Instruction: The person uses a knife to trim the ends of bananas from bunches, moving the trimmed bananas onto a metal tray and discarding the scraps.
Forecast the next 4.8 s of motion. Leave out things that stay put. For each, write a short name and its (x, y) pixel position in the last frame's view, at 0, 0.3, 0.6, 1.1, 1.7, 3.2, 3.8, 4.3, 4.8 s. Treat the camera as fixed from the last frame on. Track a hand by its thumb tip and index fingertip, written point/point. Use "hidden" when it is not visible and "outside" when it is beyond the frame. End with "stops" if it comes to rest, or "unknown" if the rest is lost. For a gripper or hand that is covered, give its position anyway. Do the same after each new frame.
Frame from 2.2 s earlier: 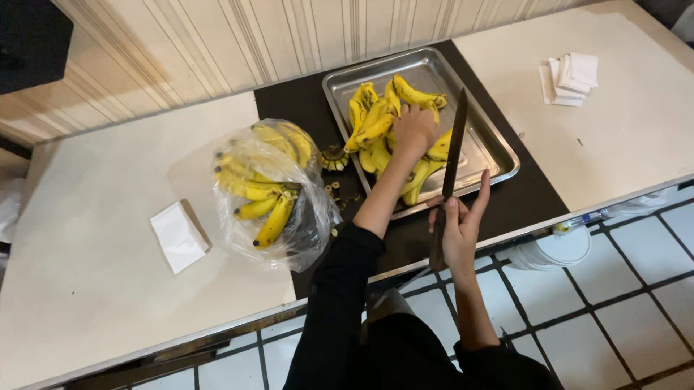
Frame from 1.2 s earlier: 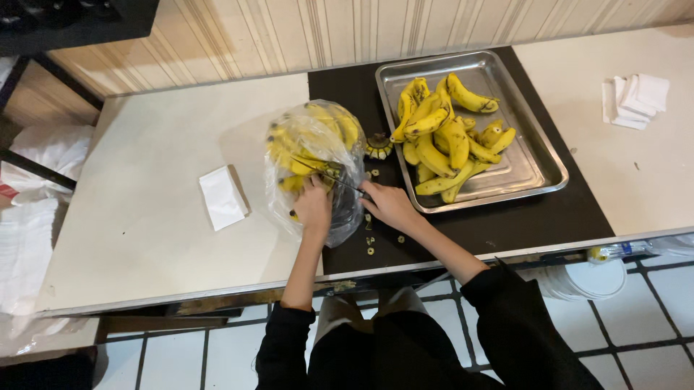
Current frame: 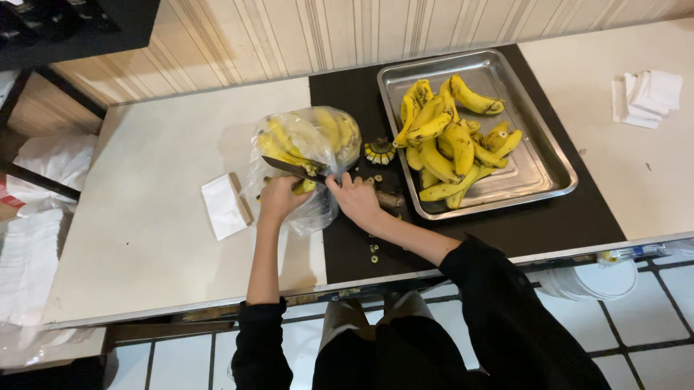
long kitchen knife: (325, 180) (339, 184) (327, 172) (354, 176) (351, 206) (369, 182) (365, 181) (357, 178) (380, 121)
clear plastic bag: (304, 171) (304, 171) (304, 171) (304, 171) (304, 171) (304, 171) (304, 171) (304, 171) (319, 131)
single yellow banana: (301, 187) (302, 185) (308, 191) (263, 190) (317, 221) (336, 203) (472, 117) stops
left hand: (317, 200)/(308, 186) (316, 199)/(307, 186) (318, 203)/(314, 183) (223, 205)/(239, 187) (291, 211)/(290, 199) (344, 192)/(330, 179) (500, 138)/(482, 96) (292, 155)/(260, 113) (299, 96)/(303, 99)
right hand: (343, 189)/(335, 185) (357, 193)/(351, 189) (342, 180)/(333, 175) (367, 207)/(355, 180) (369, 229)/(349, 212) (378, 210)/(378, 196) (369, 208)/(367, 200) (343, 198)/(367, 157) (365, 137)/(373, 124)

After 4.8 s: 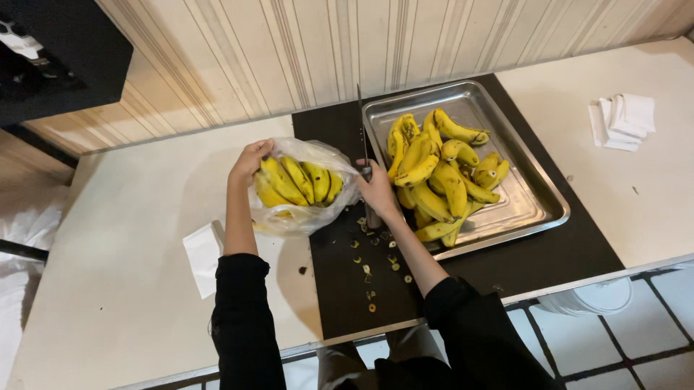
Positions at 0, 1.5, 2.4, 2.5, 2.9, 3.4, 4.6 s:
long kitchen knife: (365, 163) (342, 184) (305, 225) (307, 217) (307, 228) (298, 194) (369, 146)
clear plastic bag: (304, 190) (295, 210) (294, 216) (293, 218) (295, 223) (302, 240) (294, 250)
bunch of bananas: (298, 182) (291, 203) (288, 210) (285, 213) (287, 213) (275, 231) (306, 164)
left hand: (281, 142)/(285, 144) (259, 252)/(257, 245) (302, 261)/(246, 254) (321, 259)/(245, 255) (310, 270)/(247, 258) (264, 248)/(242, 235) (270, 275)/(272, 254)
right hand: (352, 180)/(359, 165) (346, 213)/(346, 180) (335, 238)/(313, 222) (321, 236)/(309, 217) (335, 234)/(310, 222) (310, 231)/(311, 219) (354, 168)/(361, 180)

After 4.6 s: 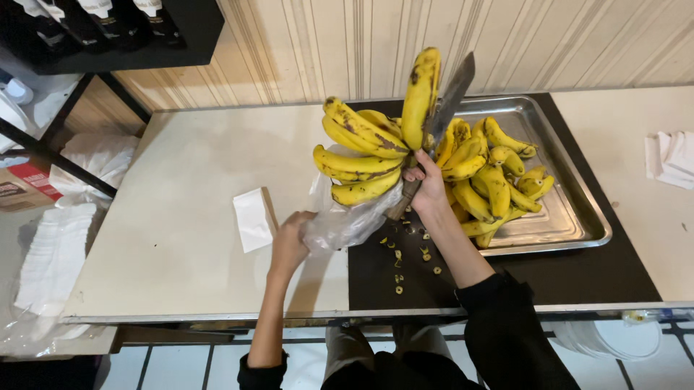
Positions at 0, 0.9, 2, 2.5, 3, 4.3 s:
long kitchen knife: (434, 135) (377, 173) (318, 145) (363, 150) (391, 165) (426, 214)
clear plastic bag: (345, 220) (351, 243) (336, 221) (317, 228) (114, 196) (146, 203)
bunch of bananas: (374, 141) (337, 182) (298, 170) (273, 171) (273, 171) (366, 200)
left hand: (315, 241)/(321, 222) (345, 229)/(315, 208) (309, 203)/(305, 198) (151, 254)/(160, 243) (179, 206)/(100, 205) (340, 186)/(331, 163)
right hand: (416, 154)/(419, 167) (355, 176)/(365, 180) (313, 189)/(315, 145) (356, 172)/(358, 157) (383, 191)/(381, 182) (418, 236)/(415, 224)

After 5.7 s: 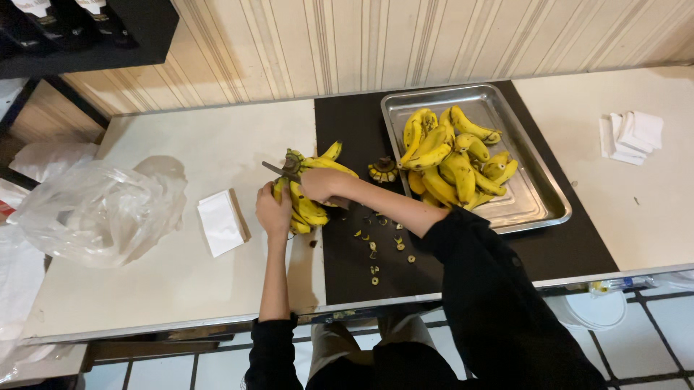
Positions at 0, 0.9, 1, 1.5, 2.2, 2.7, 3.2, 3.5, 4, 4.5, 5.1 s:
long kitchen knife: (297, 179) (302, 181) (297, 182) (294, 173) (364, 207) (362, 210) (369, 212) (380, 229) (379, 208) (341, 192) (327, 166)
single yellow banana: (286, 212) (289, 210) (288, 213) (269, 224) (327, 227) (331, 229) (318, 230) (377, 185) (481, 151) stops
single yellow banana: hidden hidden hidden hidden (289, 208) (289, 208) (289, 208) (289, 208) (289, 208) (303, 200) (286, 215)
left hand: (286, 187)/(273, 186) (287, 183)/(274, 181) (287, 184)/(274, 181) (252, 206)/(252, 206) (327, 230)/(291, 231) (333, 231)/(299, 232) (319, 231)/(273, 233) (386, 188)/(337, 171) (438, 175)/(427, 158) (312, 206)/(287, 192) (276, 200)/(273, 199)
right hand: (296, 193)/(312, 206) (305, 206)/(322, 214) (296, 205)/(313, 216) (296, 195)/(308, 183) (379, 237)/(373, 212) (369, 237)/(370, 215) (371, 231)/(374, 224) (366, 241)/(377, 222) (378, 236)/(384, 217) (347, 217)/(349, 204) (335, 182)/(333, 165)

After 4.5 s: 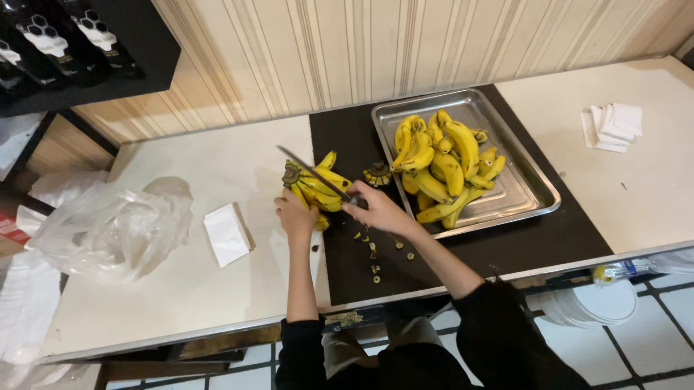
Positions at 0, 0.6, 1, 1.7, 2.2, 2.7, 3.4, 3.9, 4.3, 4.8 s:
long kitchen knife: (338, 192) (324, 169) (295, 189) (286, 183) (263, 196) (352, 221) (352, 227) (350, 225) (351, 224) (358, 218)
bunch of bananas: (317, 188) (311, 198) (314, 202) (315, 199) (321, 190) stops
single yellow banana: (304, 204) (289, 220) (296, 223) (300, 219) (292, 247) (313, 240) (324, 240) stops
left hand: (313, 210)/(289, 199) (279, 205)/(276, 206) (291, 193)/(291, 193) (287, 193)/(285, 189) (273, 239)/(268, 237) (300, 233)/(298, 237) (319, 235)/(309, 239) stops
right hand: (345, 214)/(347, 203) (333, 183)/(329, 168) (316, 201)/(298, 184) (309, 205)/(315, 209) (280, 216)/(283, 215) (369, 234)/(352, 224) (361, 246)/(361, 240) (359, 246)/(356, 225) (357, 243)/(357, 227) (363, 236)/(365, 224)

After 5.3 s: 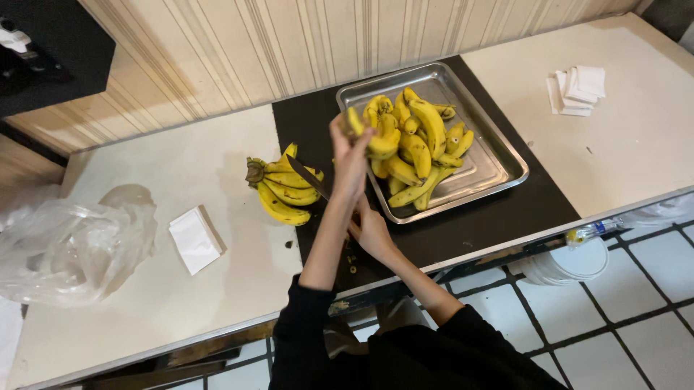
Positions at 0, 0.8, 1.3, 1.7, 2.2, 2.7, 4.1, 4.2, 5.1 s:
long kitchen knife: (326, 193) (358, 192) (356, 195) (345, 185) (310, 191) (296, 181) (318, 225) (318, 225) (320, 233)
bunch of bananas: (285, 187) (285, 187) (285, 192) (292, 209) (296, 204) (310, 196) stops
single yellow banana: (357, 124) (437, 124) stops
single yellow banana: hidden hidden hidden (279, 217) (277, 195) (289, 197) (283, 240) stops
left hand: (374, 133)/(351, 119) (270, 189)/(230, 194) (288, 187)/(269, 178) (303, 205)/(298, 183) (291, 186)/(283, 178) (290, 187)/(284, 182) (268, 233)/(256, 248) (268, 232)/(257, 246) (270, 223)/(260, 236)
right hand: (346, 225)/(348, 207) (365, 208)/(358, 181) (364, 205)/(361, 185) (343, 211)/(338, 190) (319, 201)/(308, 179) (310, 198)/(303, 176) (335, 254)/(328, 227) (336, 253)/(328, 226) (337, 259)/(333, 231)

